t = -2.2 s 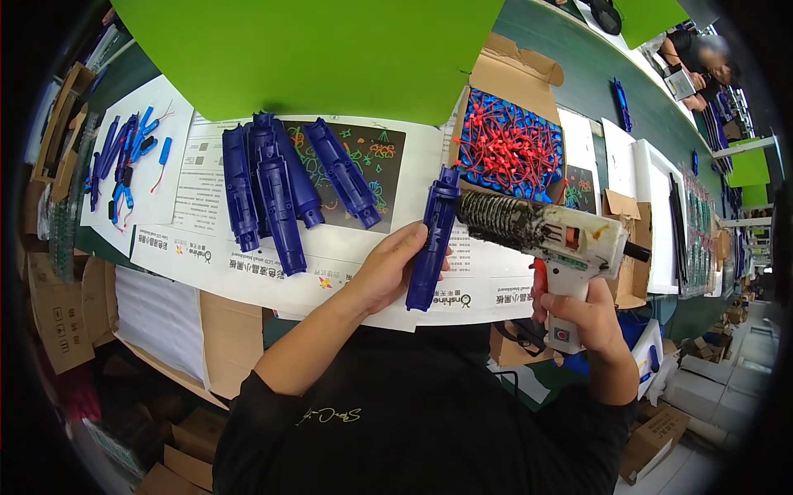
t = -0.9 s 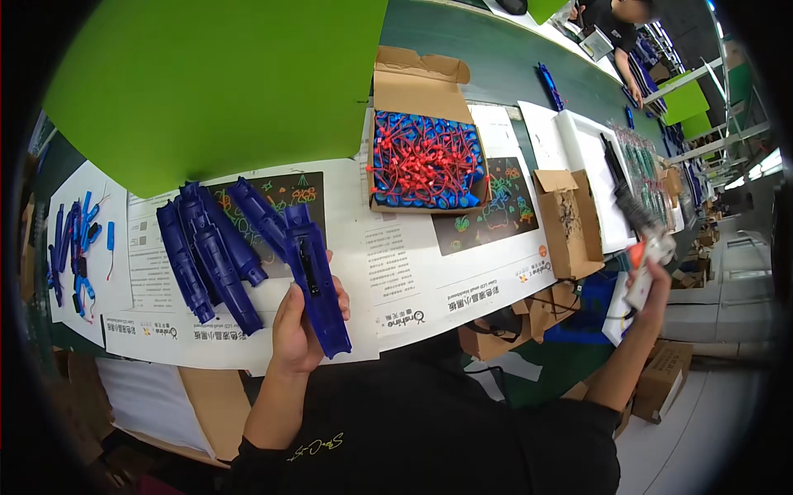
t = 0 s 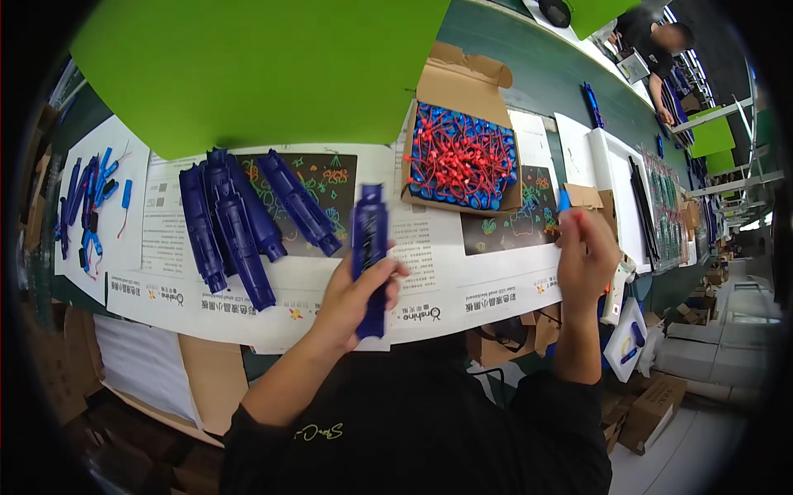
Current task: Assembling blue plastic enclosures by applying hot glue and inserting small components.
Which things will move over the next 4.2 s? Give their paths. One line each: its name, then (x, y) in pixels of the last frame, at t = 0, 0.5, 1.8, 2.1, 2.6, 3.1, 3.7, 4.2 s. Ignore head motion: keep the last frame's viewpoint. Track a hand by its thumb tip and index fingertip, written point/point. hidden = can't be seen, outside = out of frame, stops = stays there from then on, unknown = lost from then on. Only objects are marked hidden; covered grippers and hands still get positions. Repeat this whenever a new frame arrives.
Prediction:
white hot glue gun: (619, 272) (619, 272) (619, 272) (619, 272) (619, 272) (619, 272) (615, 264) (661, 266)
dark blue plastic shell: (369, 257) (426, 269) (452, 278) (454, 275) (533, 230) (537, 77) stops
dark blue plastic shell: (299, 202) (299, 202) (299, 202) (299, 202) (299, 202) (325, 194) (387, 255) (369, 258)
blue battery with red lead: (564, 202) (452, 278) (453, 277) (451, 270) (522, 241) (539, 77) stops
left hand: (389, 256)/(398, 245) (454, 281)/(455, 275) (436, 264)/(461, 273) (450, 277)/(458, 273) (467, 281)/(458, 226) (305, 185)/(312, 176) (401, 272)/(391, 256) (357, 234)/(386, 251)
right hand: (555, 220)/(557, 215) (484, 288)/(488, 258) (458, 262)/(467, 253) (470, 268)/(472, 256) (557, 195)/(548, 167) (522, 55)/(534, 51) (611, 286)/(619, 291) (638, 291)/(641, 277)

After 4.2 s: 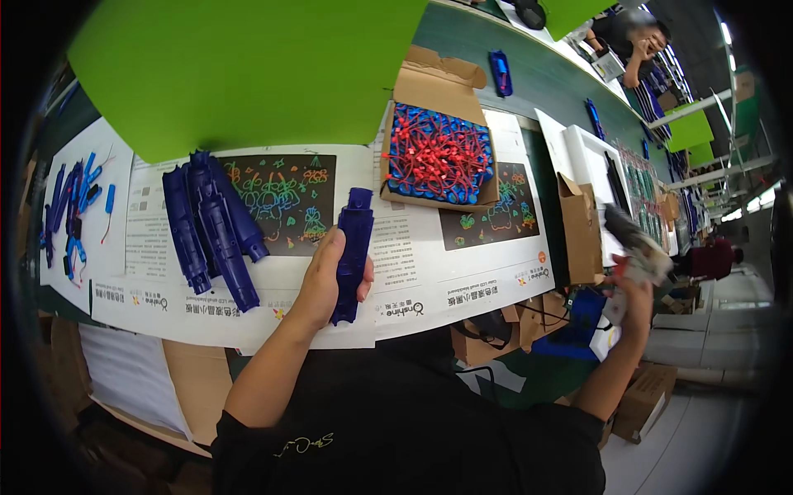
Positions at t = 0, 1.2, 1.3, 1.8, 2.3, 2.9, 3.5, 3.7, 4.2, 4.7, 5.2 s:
white hot glue gun: (641, 251) (592, 262) (534, 252) (481, 244) (487, 249) (481, 260) (483, 236) (483, 230) (633, 240) (597, 261) (601, 260)
dark blue plastic shell: (351, 255) (353, 257) (356, 259) (363, 260) (366, 260) (363, 257) (368, 261) (367, 263) (315, 255) (329, 259) (332, 256)
left hand: (338, 232)/(367, 248) (330, 219)/(376, 232) (331, 220)/(377, 234) (338, 226)/(377, 238) (339, 228)/(380, 239) (341, 229)/(379, 236) (347, 230)/(381, 240) (347, 230)/(380, 241) (275, 229)/(323, 220) (300, 228)/(347, 231) (307, 225)/(346, 231)
right hand: (620, 278)/(621, 264) (582, 324)/(574, 277) (531, 323)/(516, 277) (474, 306)/(464, 289) (483, 308)/(478, 300) (488, 311)/(477, 299) (487, 288)/(476, 268) (488, 278)/(475, 258) (629, 259)/(614, 246) (614, 264)/(611, 289) (484, 182)/(491, 169)

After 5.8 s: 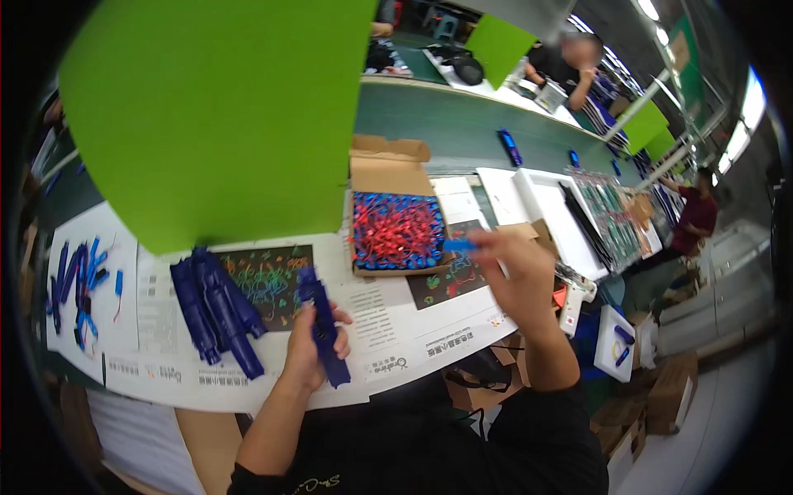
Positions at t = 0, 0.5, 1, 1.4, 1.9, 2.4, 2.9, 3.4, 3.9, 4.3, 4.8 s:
dark blue plastic shell: (322, 328) (356, 325) (361, 332) (373, 336) (373, 334) (374, 335) (384, 337) (455, 132) (448, 151) stops
dark blue plastic shell: (193, 312) (193, 312) (193, 312) (193, 312) (193, 312) (193, 312) (193, 312) (193, 312) (200, 301) (211, 293) (373, 321)
blue battery with red lead: (460, 245) (396, 337) (398, 346) (378, 328) (376, 329) (373, 330) (384, 332) (468, 126) (453, 146) stops
left hand: (315, 302)/(339, 307) (391, 332)/(379, 311) (351, 302)/(384, 317) (356, 304)/(389, 316) (354, 303)/(388, 317) (356, 303)/(388, 316) (400, 348)/(386, 300) (265, 301)/(258, 267) (242, 328)/(215, 329) (237, 319)/(223, 325) (360, 297)/(386, 321)
right hand: (481, 261)/(482, 260) (428, 334)/(420, 317) (405, 333)/(399, 320) (387, 321)/(386, 309) (386, 323)/(382, 310) (381, 328)/(372, 312) (420, 322)/(410, 290) (476, 117)/(473, 123) (480, 120)/(480, 122) (599, 263)/(602, 280) (575, 308)/(580, 297)

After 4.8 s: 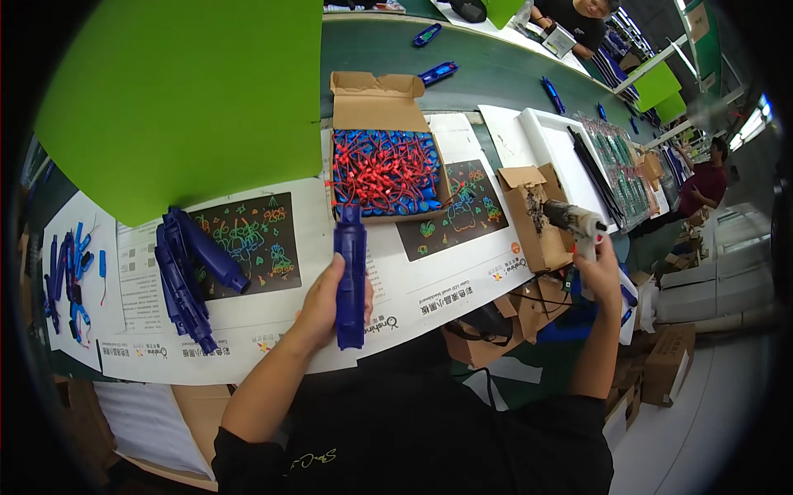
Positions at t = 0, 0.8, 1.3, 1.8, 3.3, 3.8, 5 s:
white hot glue gun: (582, 225) (469, 263) (467, 295) (465, 287) (457, 234) (606, 245) (563, 249)
dark blue plastic shell: (351, 277) (359, 278) (356, 278) (359, 277) (366, 281) (306, 263) (333, 269)
left hand: (334, 251)/(367, 276) (333, 252)/(377, 272) (330, 250)/(372, 272) (333, 251)/(372, 274) (342, 255)/(379, 273) (268, 246)/(314, 247) (302, 244)/(345, 259)
right hand: (580, 258)/(585, 247) (498, 328)/(474, 298) (488, 345)/(486, 344) (493, 337)/(492, 343) (508, 294)/(481, 253) (612, 259)/(606, 259) (433, 196)/(438, 184)

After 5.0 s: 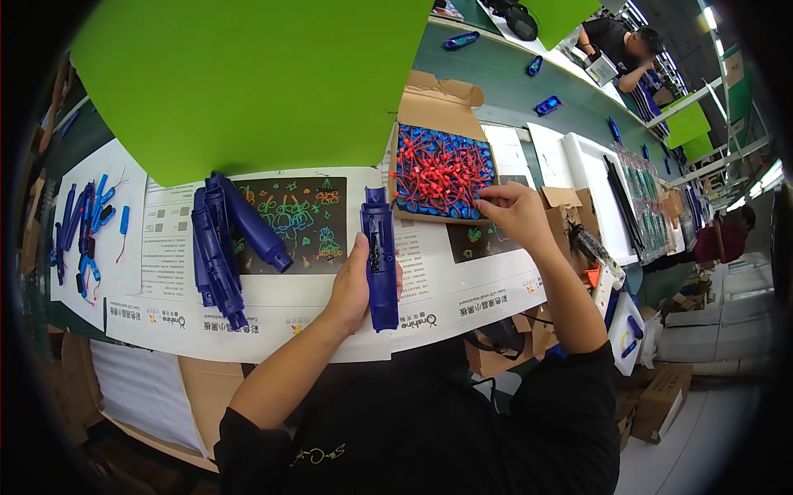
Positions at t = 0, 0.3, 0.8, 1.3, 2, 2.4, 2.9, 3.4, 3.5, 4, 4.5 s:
dark blue plastic shell: (379, 260) (389, 265) (403, 263) (412, 276) (429, 285) (433, 282) (427, 279) (428, 284) (434, 285) (531, 194) (495, 96)
dark blue plastic shell: (256, 228) (256, 228) (256, 228) (256, 228) (256, 228) (256, 228) (256, 228) (256, 228) (256, 228) (256, 228) (282, 206)
blue battery with red lead: (477, 208) (507, 224) (428, 289) (460, 305) (435, 272) (436, 269) (433, 276) (427, 270) (434, 277) (478, 150) (496, 91)
left hand: (354, 230)/(393, 252) (404, 249)/(414, 256) (440, 284)/(413, 251) (411, 264)/(426, 263) (409, 258)/(436, 286) (416, 260)/(436, 280) (415, 259)/(433, 278) (434, 275)/(441, 274) (444, 287)/(446, 273) (416, 268)/(407, 222) (272, 221)/(292, 191)
right hand: (482, 203)/(486, 192) (521, 236)/(527, 221) (454, 284)/(441, 258) (469, 290)/(465, 278) (442, 261)/(444, 247) (439, 259)/(440, 244) (444, 261)/(445, 252) (432, 267)/(446, 247) (449, 263)/(466, 246) (593, 164)/(578, 147) (497, 79)/(507, 83)

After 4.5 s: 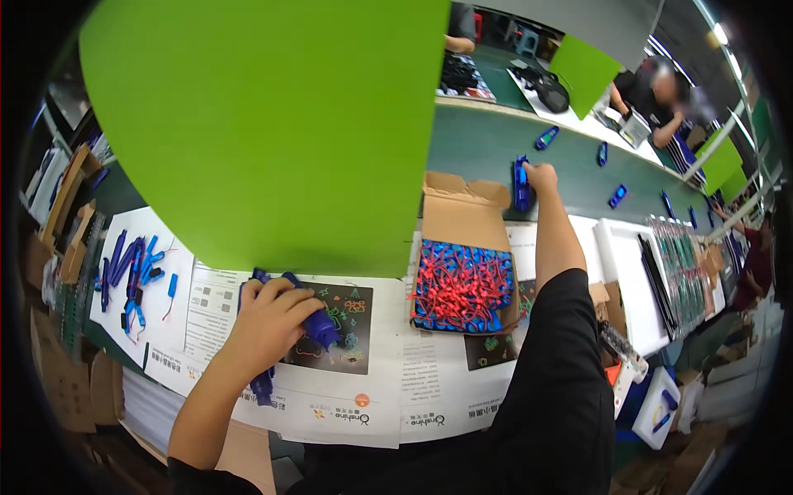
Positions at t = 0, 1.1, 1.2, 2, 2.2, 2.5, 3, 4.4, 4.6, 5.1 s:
white hot glue gun: (626, 356) (641, 339) (641, 341) (521, 386) (503, 380) (495, 386) (502, 382) (500, 377) (616, 345) (631, 355)
dark blue plastic shell: (522, 184) (510, 229) stops
dark blue plastic shell: (310, 316) (392, 370) (394, 370) (395, 366) (396, 367) (398, 368) (400, 368) (401, 370) (342, 351) (375, 363)
blue battery with red lead: (522, 179) (512, 226) stops
left hand: (301, 328)/(317, 306) (373, 347)/(408, 348) (373, 347)/(409, 349) (377, 346)/(412, 346) (380, 346)/(412, 356) (381, 348)/(412, 356) (383, 349)/(414, 350) (387, 349)/(410, 367) (323, 340)/(361, 329) (351, 343)/(390, 337)
right hand: (525, 163)/(535, 166) (626, 379)/(627, 359) (632, 383)/(632, 361) (516, 441)/(506, 410) (494, 427)/(484, 406) (484, 431)/(477, 415) (490, 431)/(488, 420) (501, 420)/(498, 385) (607, 389)/(609, 356) (631, 367)/(621, 370)

